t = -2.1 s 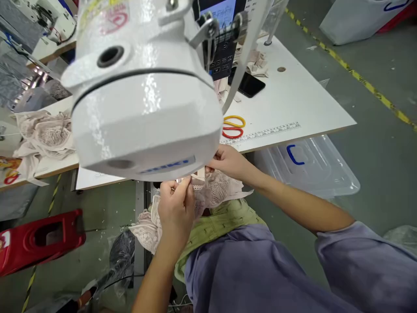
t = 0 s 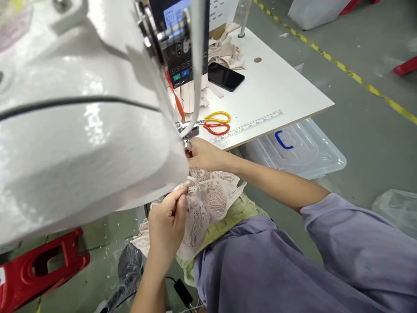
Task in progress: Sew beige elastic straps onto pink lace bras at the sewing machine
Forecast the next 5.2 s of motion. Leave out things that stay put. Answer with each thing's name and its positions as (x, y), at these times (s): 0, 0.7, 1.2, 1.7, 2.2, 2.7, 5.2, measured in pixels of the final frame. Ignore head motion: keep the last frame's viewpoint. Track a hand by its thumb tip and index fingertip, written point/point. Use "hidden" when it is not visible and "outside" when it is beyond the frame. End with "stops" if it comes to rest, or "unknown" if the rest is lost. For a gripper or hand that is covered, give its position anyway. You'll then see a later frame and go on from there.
pink lace bra: (202, 207) (200, 203) (204, 203) (211, 195) (211, 192) (204, 193) (205, 216)
beige elastic strap: (192, 179) (186, 182) (178, 185) hidden hidden hidden (232, 198)
left hand: (183, 196)/(188, 187) (176, 198)/(181, 190) (180, 199)/(167, 188) (206, 201)/(193, 183) (200, 198)/(192, 182) (189, 201)/(177, 186) (174, 214)/(176, 209)
right hand: (179, 163)/(181, 161) (178, 162)/(176, 158) (182, 159)/(182, 158) (180, 158)/(178, 158) (182, 156)/(175, 153) (178, 157)/(175, 154) (232, 187)/(233, 186)

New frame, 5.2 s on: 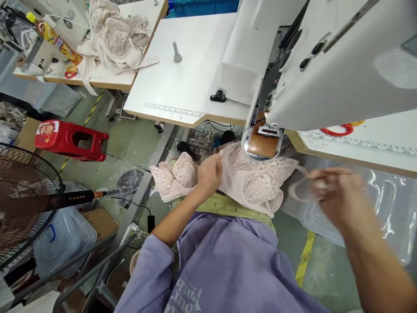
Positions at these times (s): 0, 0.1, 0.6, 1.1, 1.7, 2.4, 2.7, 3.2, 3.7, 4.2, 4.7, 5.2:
pink lace bra: (251, 181) (251, 183) (246, 181) (245, 185) (275, 194) (287, 193) (315, 191) (328, 198) (328, 191) (295, 189) (304, 192) (303, 191)
beige elastic strap: (298, 184) (281, 192) (251, 192) (252, 192) (269, 184) (287, 176) (269, 187) (275, 188) (283, 186) (278, 176) (307, 168) (295, 169)
left hand: (218, 162)/(221, 159) (231, 168)/(239, 168) (255, 198)/(250, 194) (248, 188)/(245, 192) (266, 187)/(262, 180) (257, 186)/(259, 184) (266, 192)/(265, 195) (271, 191)/(270, 197) (278, 174)/(277, 175) (272, 170)/(275, 172) (285, 173)/(291, 174) (283, 172)/(293, 166)
right hand: (318, 175)/(310, 176) (284, 184)/(283, 181) (250, 197)/(249, 187) (241, 196)/(250, 171) (270, 188)/(262, 185) (291, 185)/(281, 183) (271, 210)/(265, 211) (276, 204)/(271, 210) (295, 191)/(282, 195) (289, 177)/(276, 179) (302, 170)/(292, 178) (303, 178)/(293, 185)

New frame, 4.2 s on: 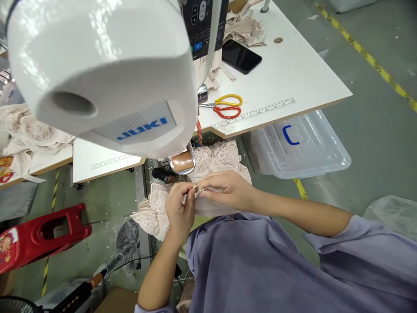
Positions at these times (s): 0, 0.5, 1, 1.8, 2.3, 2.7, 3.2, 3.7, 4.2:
pink lace bra: (212, 196) (212, 199) (212, 197) (203, 182) (198, 184) (199, 181) (205, 172) stops
beige elastic strap: (197, 191) (205, 180) (200, 183) (187, 160) (190, 164) (189, 163) hidden hidden hidden
left hand: (193, 189)/(197, 188) (195, 191)/(198, 190) (196, 189)/(198, 182) (170, 178)/(182, 168) (171, 178)/(179, 165) (173, 175)/(182, 163) (175, 171)/(183, 162) (175, 170)/(181, 163) (174, 173)/(179, 166)
right hand: (201, 191)/(198, 194) (201, 184)/(204, 189) (205, 189)/(206, 195) (185, 160)/(192, 165) (190, 164)/(183, 161) (194, 165)/(189, 149) (191, 148)/(180, 145) (190, 147)/(176, 142) (190, 148)/(178, 141)

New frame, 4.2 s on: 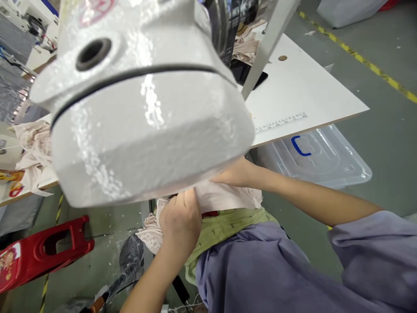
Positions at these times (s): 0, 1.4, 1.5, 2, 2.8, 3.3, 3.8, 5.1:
pink lace bra: (223, 197) (196, 230) (200, 227) (210, 230) (229, 224) (215, 229) (208, 227) (224, 219)
red and yellow scissors: (241, 132) (241, 132) (241, 132) (241, 132) (235, 129) (230, 224) (229, 224) (237, 119)
beige elastic strap: hidden (170, 214) (178, 210) (186, 213) (197, 202) (193, 206) (190, 206) (185, 204)
left hand: (188, 197)/(193, 188) (168, 217)/(169, 218) (175, 214)/(176, 216) (184, 217)/(190, 217) (198, 209)/(202, 214) (194, 210)/(199, 212) (187, 209)/(190, 222) (179, 204)/(182, 199)
right hand: (205, 170)/(192, 163) (178, 210)/(181, 208) (182, 213)/(184, 210) (191, 217)/(186, 206) (238, 128)/(234, 120) (237, 224)/(226, 209) (234, 225)/(221, 209) (238, 130)/(235, 122)

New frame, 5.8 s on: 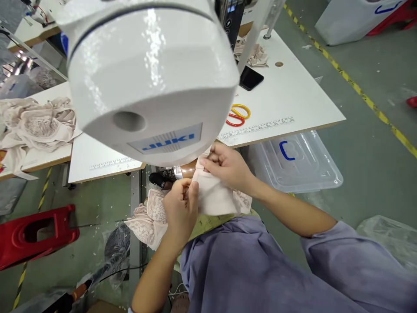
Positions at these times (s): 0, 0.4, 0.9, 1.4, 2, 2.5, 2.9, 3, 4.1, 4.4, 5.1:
pink lace bra: (218, 193) (208, 177) (211, 175) (205, 176) (211, 174) (210, 176) (210, 197) (209, 215) (206, 207) (228, 194) (223, 212)
beige elastic strap: (201, 163) hidden hidden hidden hidden hidden (226, 174) (242, 207) (254, 179) hidden hidden
left hand: (193, 182)/(196, 186) (187, 179)/(188, 169) (187, 178)/(188, 168) (181, 178)/(183, 172) (190, 176)/(190, 170) (187, 177)/(189, 170) (197, 199)/(189, 189) (205, 207)/(200, 196) (167, 199)/(166, 207) unknown
right hand: (201, 161)/(203, 160) (190, 147)/(189, 145) (189, 145)/(191, 145) unknown

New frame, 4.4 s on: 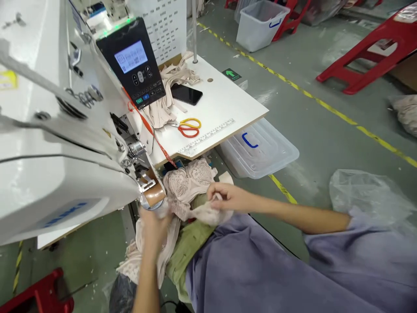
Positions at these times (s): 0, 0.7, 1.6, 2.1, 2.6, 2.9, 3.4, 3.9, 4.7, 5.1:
pink lace bra: (192, 211) (190, 231) (190, 247) (188, 241) (182, 238) (181, 223) (168, 230) (166, 227) (165, 221) (169, 220)
beige elastic strap: hidden (159, 115) (185, 228) (177, 221) (171, 211) (166, 209) (156, 201) (155, 199) hidden hidden
right hand: (212, 206)/(209, 200) (154, 116)/(156, 121) (195, 224)/(189, 230) (176, 215)/(186, 224) (172, 227)/(176, 232) (163, 210)/(168, 216) (148, 180)/(153, 180) (146, 180)/(151, 180) (146, 178)/(152, 176) (145, 179)/(147, 178)

